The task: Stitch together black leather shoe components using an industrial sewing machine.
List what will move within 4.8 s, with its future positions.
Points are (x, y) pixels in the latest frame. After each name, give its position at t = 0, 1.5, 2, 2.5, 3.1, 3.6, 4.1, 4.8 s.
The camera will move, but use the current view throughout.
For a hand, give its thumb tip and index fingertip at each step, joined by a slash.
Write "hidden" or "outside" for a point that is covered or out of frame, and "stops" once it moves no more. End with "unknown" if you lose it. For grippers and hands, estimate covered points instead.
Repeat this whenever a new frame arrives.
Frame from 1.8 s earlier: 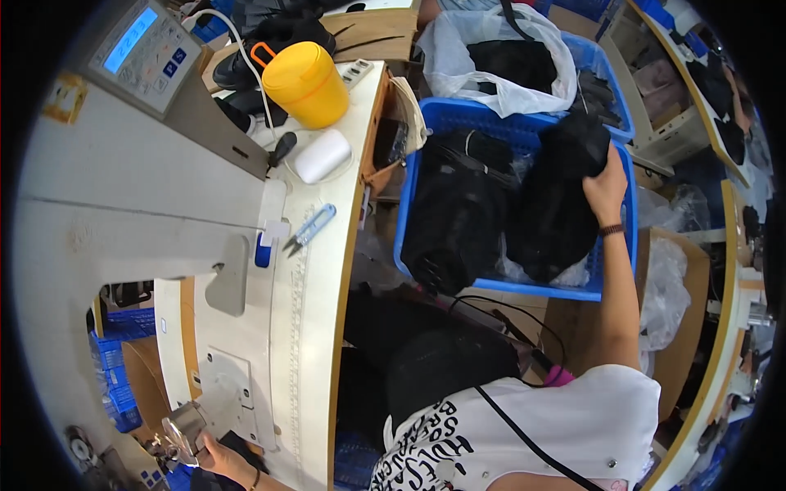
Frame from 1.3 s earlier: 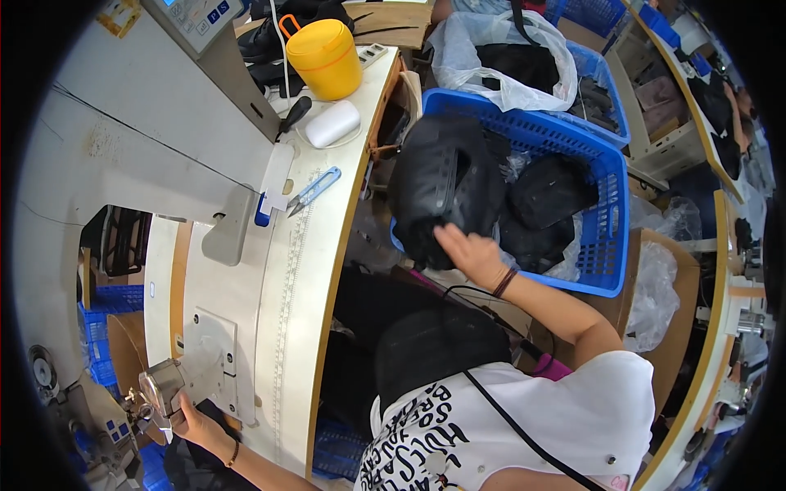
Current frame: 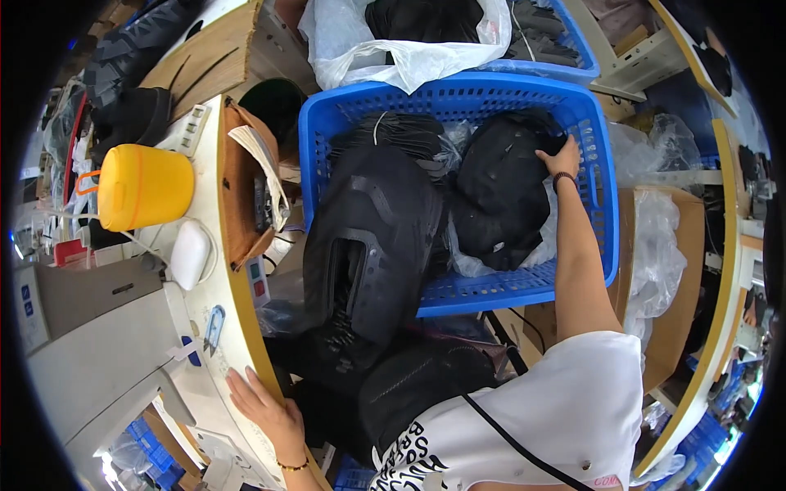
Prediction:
stack of black shoe uppers: (506, 169) (510, 175) (326, 321) (346, 316) (339, 303) (339, 303) (339, 303) (339, 326)
black fabric piece: (497, 238) (497, 238) (497, 238) (497, 238) (491, 209) (559, 219) hidden hidden
left hand: (279, 407)/(245, 370) (394, 373)/(357, 348) (378, 376)/(321, 361) (377, 366)/(338, 341) (353, 391)/(311, 373) (348, 419)/(326, 412) (338, 440)/(315, 438) (379, 373)/(352, 352)
right hand: (539, 153)/(569, 135) (548, 120)/(568, 76) (358, 362)/(315, 336) (514, 165)/(520, 150) (529, 217)/(533, 212) (575, 125)/(572, 113) (278, 324)/(278, 315) (299, 308)/(325, 252)

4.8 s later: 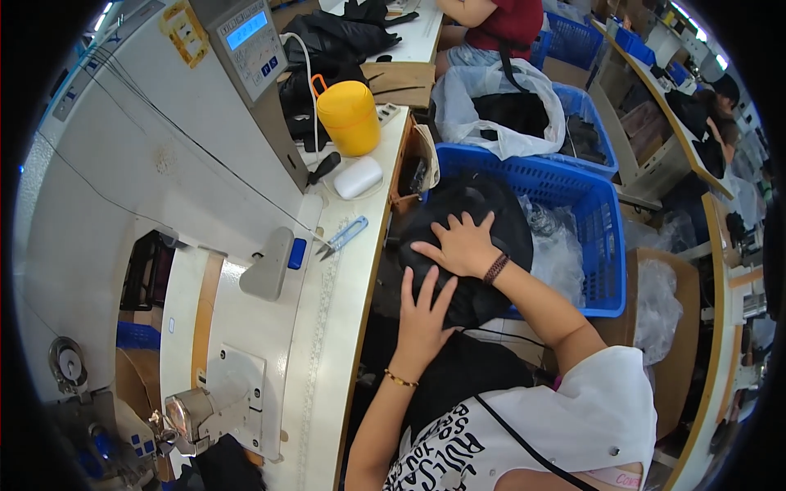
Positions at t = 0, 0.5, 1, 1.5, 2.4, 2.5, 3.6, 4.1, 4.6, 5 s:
stack of black shoe uppers: (473, 233) (465, 249) (464, 224) stops
black leather shoe upper: (481, 206) (453, 218) (395, 250) (216, 423) (229, 414) (229, 416) (250, 450) (255, 465) (233, 441) (237, 452)
black fabric lining piece: hidden hidden hidden (205, 490) (227, 478) (231, 480) outside outside outside outside
left hand: (453, 326)/(455, 280) (467, 312)/(447, 256) (436, 304)/(386, 267) (265, 487)/(272, 454) (241, 436)/(233, 436) (239, 439)/(230, 441) (232, 449)/(216, 442) (238, 450)/(222, 445) (218, 453)/(200, 441) (226, 451)/(204, 440)
right hand: (417, 248)/(438, 226) (435, 240)/(433, 206) (429, 260)/(409, 237) (248, 413)/(228, 424) (247, 396)/(222, 417) (245, 399)/(220, 420) (250, 416)/(235, 420) (240, 420)/(229, 423) (247, 412)/(233, 420) (234, 408)/(215, 421)

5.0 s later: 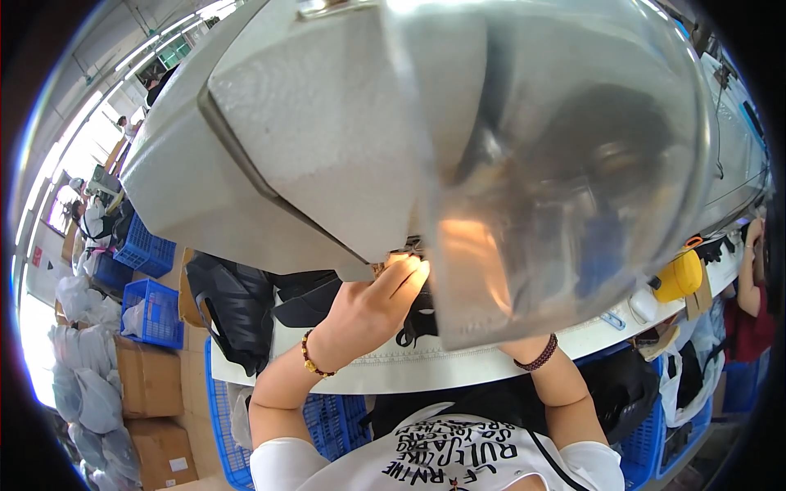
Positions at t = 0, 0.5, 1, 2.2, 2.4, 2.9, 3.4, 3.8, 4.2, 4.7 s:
black leather shoe upper: (421, 317) (436, 305) (438, 305) (440, 332) (447, 326) (465, 307) (458, 300) (463, 265) stops
black fabric lining piece: (313, 304) (319, 310) (396, 319) (418, 351) (423, 349) (437, 338) (415, 316) (402, 302) stops
left hand: (406, 298)/(419, 276) (405, 293)/(418, 270) (401, 289)/(419, 269) (418, 288)/(421, 279) (421, 289)/(422, 280) (429, 282)/(426, 277) (421, 264)/(423, 254) (415, 264)/(412, 252) stops
right hand: (474, 300)/(448, 282) (474, 300)/(444, 281) (479, 296)/(443, 281) (478, 272)/(462, 251) (479, 266)/(464, 244) (503, 297)/(479, 275) unknown

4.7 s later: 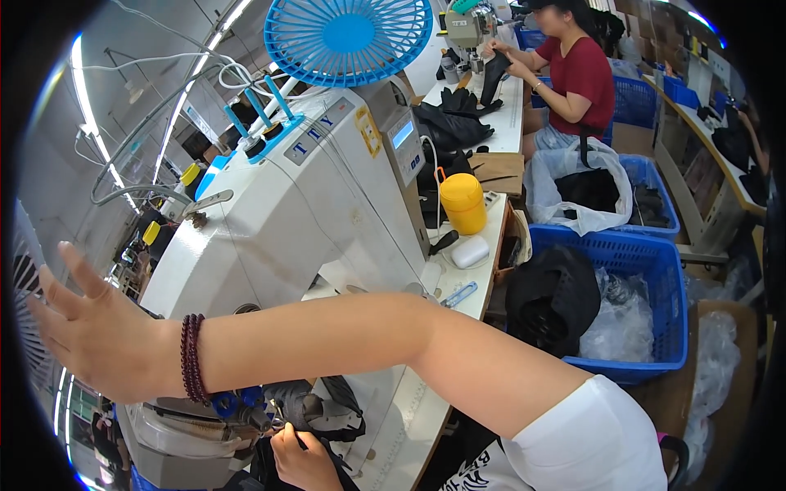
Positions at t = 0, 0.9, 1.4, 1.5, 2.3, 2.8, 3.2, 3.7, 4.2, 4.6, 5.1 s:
black leather shoe upper: (322, 410) (312, 404) (321, 439) (325, 439) (316, 427) (335, 434) (336, 427) (342, 435) (346, 436) (338, 433) (319, 396)
black fabric lining piece: (314, 457) (307, 469) (299, 462) (291, 461) (340, 451) (332, 448) (334, 440) (337, 451) (343, 447) (328, 452) (307, 451)
left hand: (298, 434)/(287, 429) (349, 467)/(299, 445) (298, 457)/(284, 443) (301, 457)/(285, 442) (326, 453)/(310, 437) (319, 455)/(305, 440) (330, 458)/(312, 439) (326, 459)/(315, 446) (326, 451)/(321, 445) (323, 457)/(304, 441) (308, 450)/(295, 441)
right hand: (81, 357)/(55, 320) (339, 432)/(319, 410) (336, 449)/(308, 420) (334, 443)/(312, 419) (341, 425)/(328, 422) (329, 428)/(316, 415) (337, 428)/(323, 414) (341, 433)/(328, 420) (342, 431)/(332, 419) (331, 425)/(320, 413) (323, 433)/(315, 418)

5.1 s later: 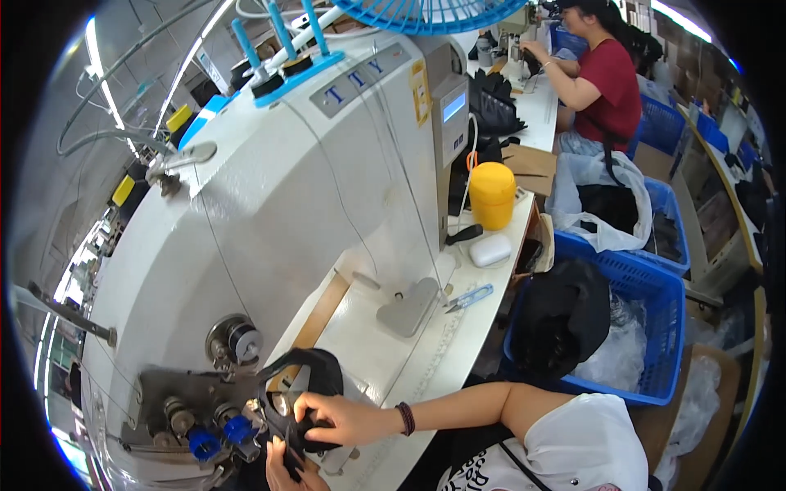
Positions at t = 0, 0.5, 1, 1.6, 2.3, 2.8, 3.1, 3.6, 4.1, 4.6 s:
black leather shoe upper: (307, 395) (303, 395) (302, 426) (324, 434) (302, 430) (322, 434) stops
black fabric lining piece: (290, 457) (288, 463) (280, 473) (304, 446) (285, 442) (274, 444) (278, 447) (285, 451) (274, 442) (266, 443)
left hand: (291, 456)/(277, 444) (291, 458)/(279, 448) (266, 450)/(258, 442) (317, 455)/(305, 440) (321, 457)/(304, 438) (307, 449)/(302, 445) (300, 450)/(288, 436) (314, 448)/(303, 438) (314, 451)/(305, 441) (302, 444)/(294, 435)
right hand: (308, 436)/(301, 418) (310, 438)/(299, 420) (317, 427)/(307, 418) (322, 428)/(319, 422) (324, 427)/(317, 419) (315, 417)/(307, 408) (312, 421)/(302, 408) (312, 422)/(300, 408) (311, 422)/(302, 407) (302, 419)/(295, 403)

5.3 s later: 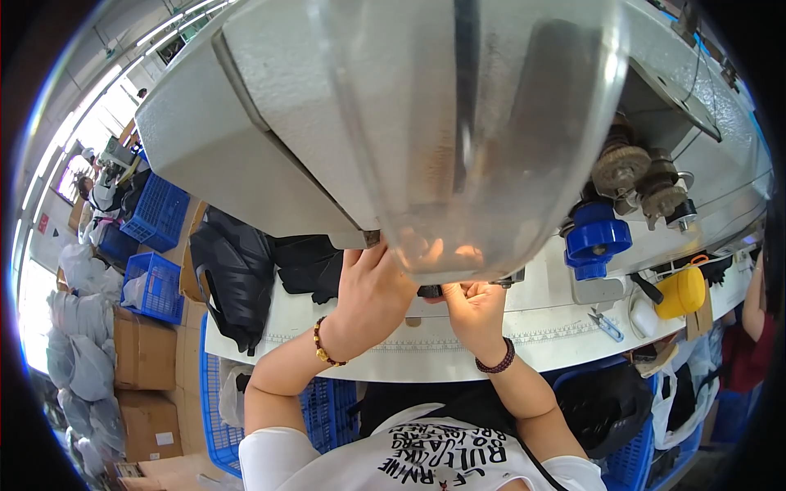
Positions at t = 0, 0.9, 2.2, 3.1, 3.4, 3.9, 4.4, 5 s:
black leather shoe upper: (432, 290) hidden (438, 316) (427, 311) (456, 326) (442, 312) (448, 318) (445, 302)
left hand: (403, 275)/(421, 266) (410, 283)/(416, 274) (405, 273)/(410, 261) (396, 278)/(407, 263) (408, 274)/(410, 263) (414, 272)/(419, 258) (411, 275)/(417, 260) (406, 249)/(395, 227)
right hand: (440, 273)/(433, 266) (486, 251)/(477, 247) (458, 295)/(454, 252) (449, 294)/(448, 253) (439, 299)/(439, 265) (442, 288)/(442, 249) (445, 288)/(441, 250) (458, 265)/(457, 230)

